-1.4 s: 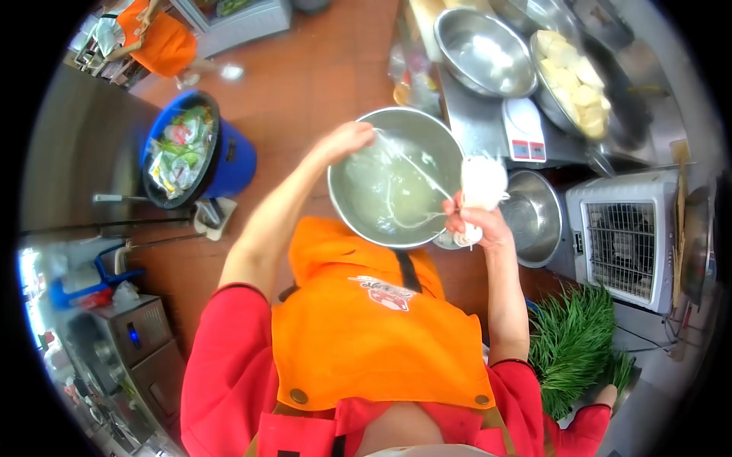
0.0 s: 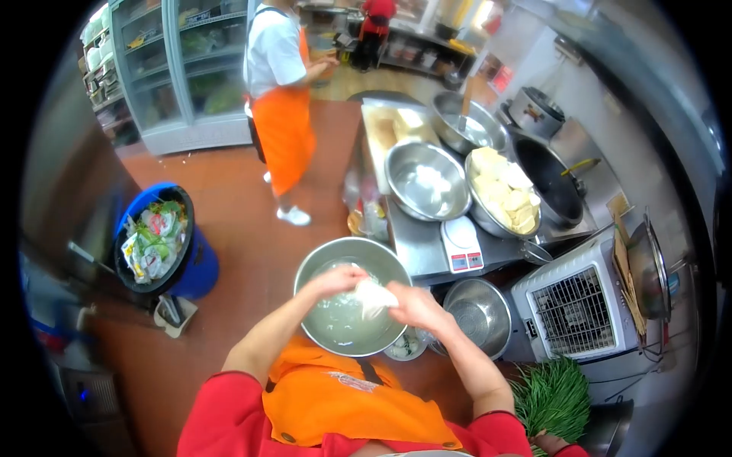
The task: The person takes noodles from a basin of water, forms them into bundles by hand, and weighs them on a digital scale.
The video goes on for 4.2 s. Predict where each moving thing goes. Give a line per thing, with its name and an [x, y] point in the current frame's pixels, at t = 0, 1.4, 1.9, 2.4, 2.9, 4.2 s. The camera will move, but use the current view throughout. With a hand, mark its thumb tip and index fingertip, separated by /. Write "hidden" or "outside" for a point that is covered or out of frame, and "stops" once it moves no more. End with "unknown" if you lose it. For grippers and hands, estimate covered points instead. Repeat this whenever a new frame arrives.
white noodle bundle: [375, 297] [397, 277] [397, 300] [386, 309] [385, 316] [416, 270]
left hand: [368, 280]/[368, 288] [386, 292]/[385, 299] [401, 302]/[400, 301] [399, 297]/[395, 298] [399, 299]/[397, 300] [405, 287]/[409, 292]
right hand: [392, 306]/[392, 293] [395, 300]/[396, 287] [405, 310]/[403, 294] [400, 315]/[402, 301] [401, 319]/[399, 304] [423, 281]/[426, 268]

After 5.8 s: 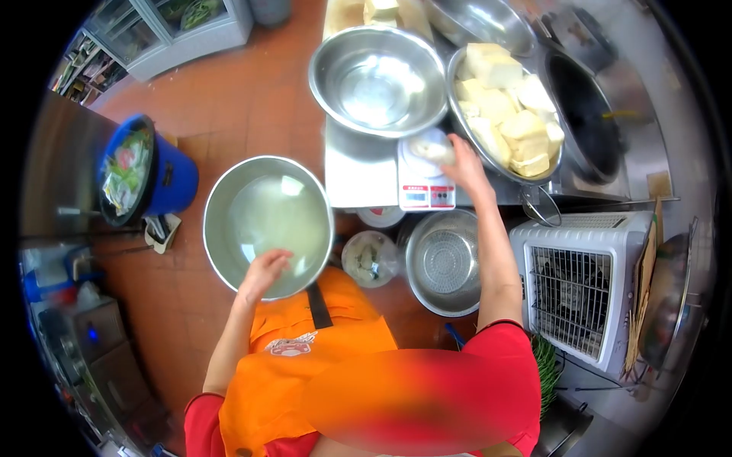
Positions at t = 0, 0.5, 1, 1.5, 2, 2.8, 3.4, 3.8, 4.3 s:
white noodle bundle: [432, 151] [430, 148] [432, 179] [406, 236] [324, 220] [235, 214] [242, 236] [259, 245] [254, 242]
left hand: [284, 258]/[290, 257] [271, 254]/[274, 250] [289, 219]/[277, 201] [287, 217]/[287, 219] [265, 221]/[268, 221] [205, 227]/[215, 235] [192, 208]/[198, 210] [194, 213]/[201, 212] [248, 224]/[267, 222]
right hand: [445, 166]/[452, 136] [442, 161]/[443, 138] [440, 196]/[438, 178] [403, 255]/[405, 234] [323, 242]/[325, 215] [229, 237]/[232, 211] [239, 254]/[242, 220] [257, 262]/[258, 239] [232, 267]/[241, 247]

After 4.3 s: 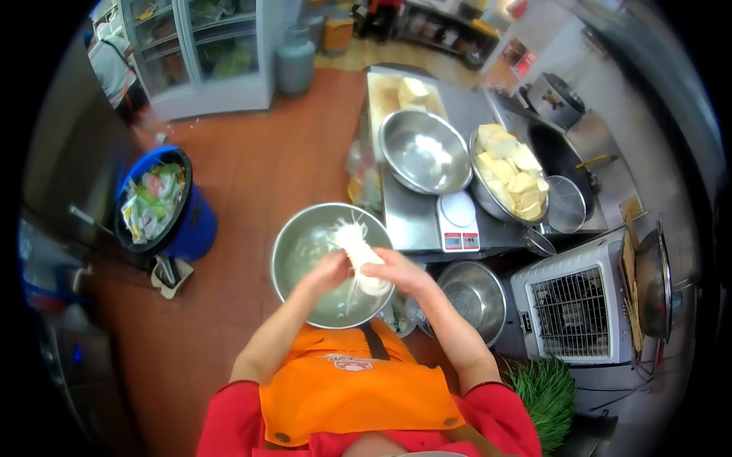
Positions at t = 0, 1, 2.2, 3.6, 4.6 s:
white noodle bundle: [363, 258] [377, 247] [383, 283] [442, 250] [466, 209]
left hand: [347, 248]/[362, 248] [374, 250]/[378, 250] [382, 264]/[383, 268] [398, 273]/[400, 278] [367, 269]/[370, 271]
right hand: [364, 267]/[357, 258] [390, 262]/[382, 242] [406, 284]/[403, 269] [452, 256]/[451, 243] [479, 214]/[479, 199]

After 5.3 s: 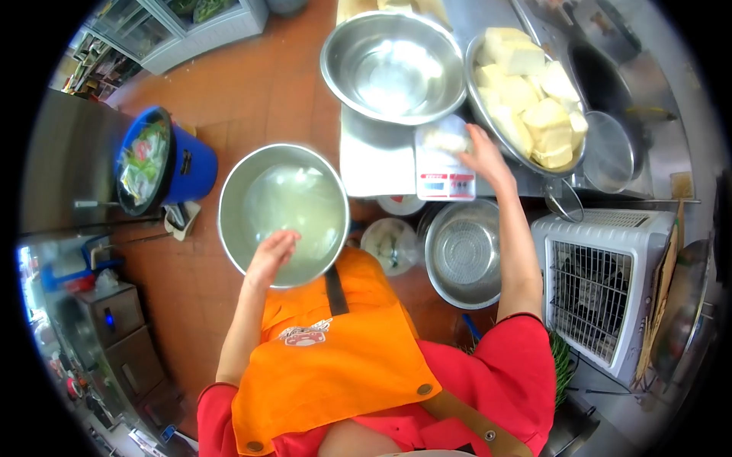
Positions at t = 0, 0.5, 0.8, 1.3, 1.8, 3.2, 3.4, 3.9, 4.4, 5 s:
white noodle bundle: [446, 141] [444, 164] [418, 277] [387, 260] [383, 248] hidden hidden hidden hidden hidden
white noodle bundle: hidden hidden hidden hidden hidden hidden hidden [273, 234] [250, 221] [249, 226]
left hand: [291, 237]/[298, 238] [287, 244]/[293, 244] [286, 236]/[292, 237] [278, 227]/[281, 228] [273, 224]/[273, 224] [287, 240]/[289, 241] [282, 238]/[285, 233] [287, 214]/[285, 219] [261, 215]/[266, 213] [241, 237]/[253, 236]
right hand: [461, 152]/[469, 124] [451, 181]/[454, 162] [415, 284]/[422, 271] [380, 271]/[386, 269] [374, 271]/[380, 266] [294, 235]/[317, 231] [299, 230]/[314, 242] [288, 218]/[290, 216] [239, 249]/[244, 229] [277, 218]/[273, 202]

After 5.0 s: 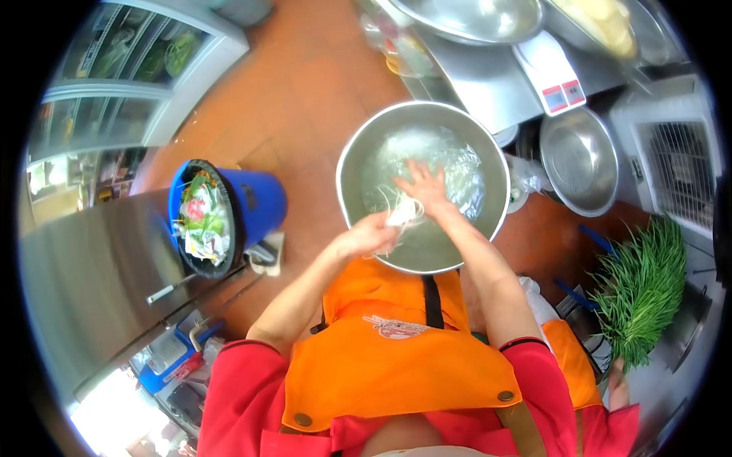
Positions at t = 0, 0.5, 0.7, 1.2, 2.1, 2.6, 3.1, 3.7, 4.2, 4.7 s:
white noodle bundle: [401, 214] [429, 187] [441, 186] [438, 185] [410, 181] [420, 210] [451, 203] [457, 224] [447, 257] [477, 267]
left hand: [399, 231]/[411, 223] [394, 203]/[402, 189] [400, 196]/[406, 171] [438, 200]/[447, 168] [385, 205]/[385, 199] [403, 207]/[404, 182] [421, 173]/[466, 191] [428, 265]/[425, 252] [430, 244]/[426, 234] [446, 246]/[454, 223]
right hand: [413, 195]/[399, 179] [464, 192]/[465, 184] [464, 191]/[472, 176] [436, 201]/[433, 174] [444, 165]/[433, 142] [450, 221]/[445, 211] [466, 202]/[453, 209] [524, 150]/[507, 137] [448, 229]/[433, 212] [465, 281]/[445, 254]

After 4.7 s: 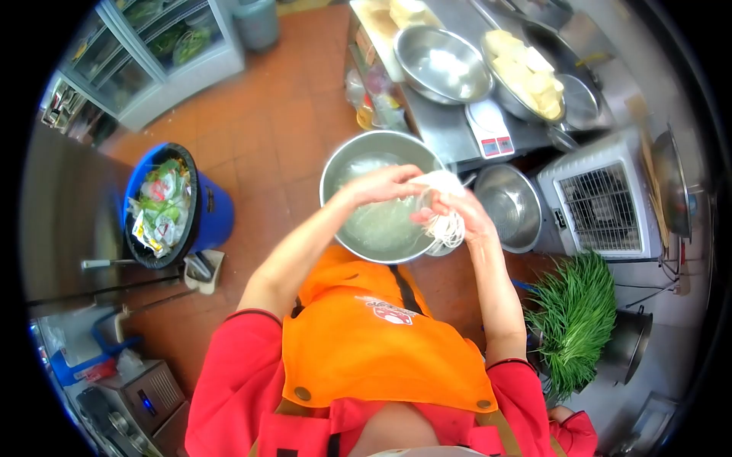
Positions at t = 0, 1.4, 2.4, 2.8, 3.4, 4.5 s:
white noodle bundle: [444, 203] [467, 165] [469, 152] [450, 154] [430, 195] [431, 199]
left hand: [421, 193]/[425, 186] [375, 212]/[380, 209] [422, 119]/[453, 134] [417, 214]/[424, 210] [419, 203]/[432, 168] [426, 195]/[436, 185]
right hand: [442, 196]/[426, 187] [459, 153]/[443, 144] [499, 133]/[485, 132] [439, 143]/[434, 144] [425, 209]/[417, 202] [420, 221]/[418, 191]

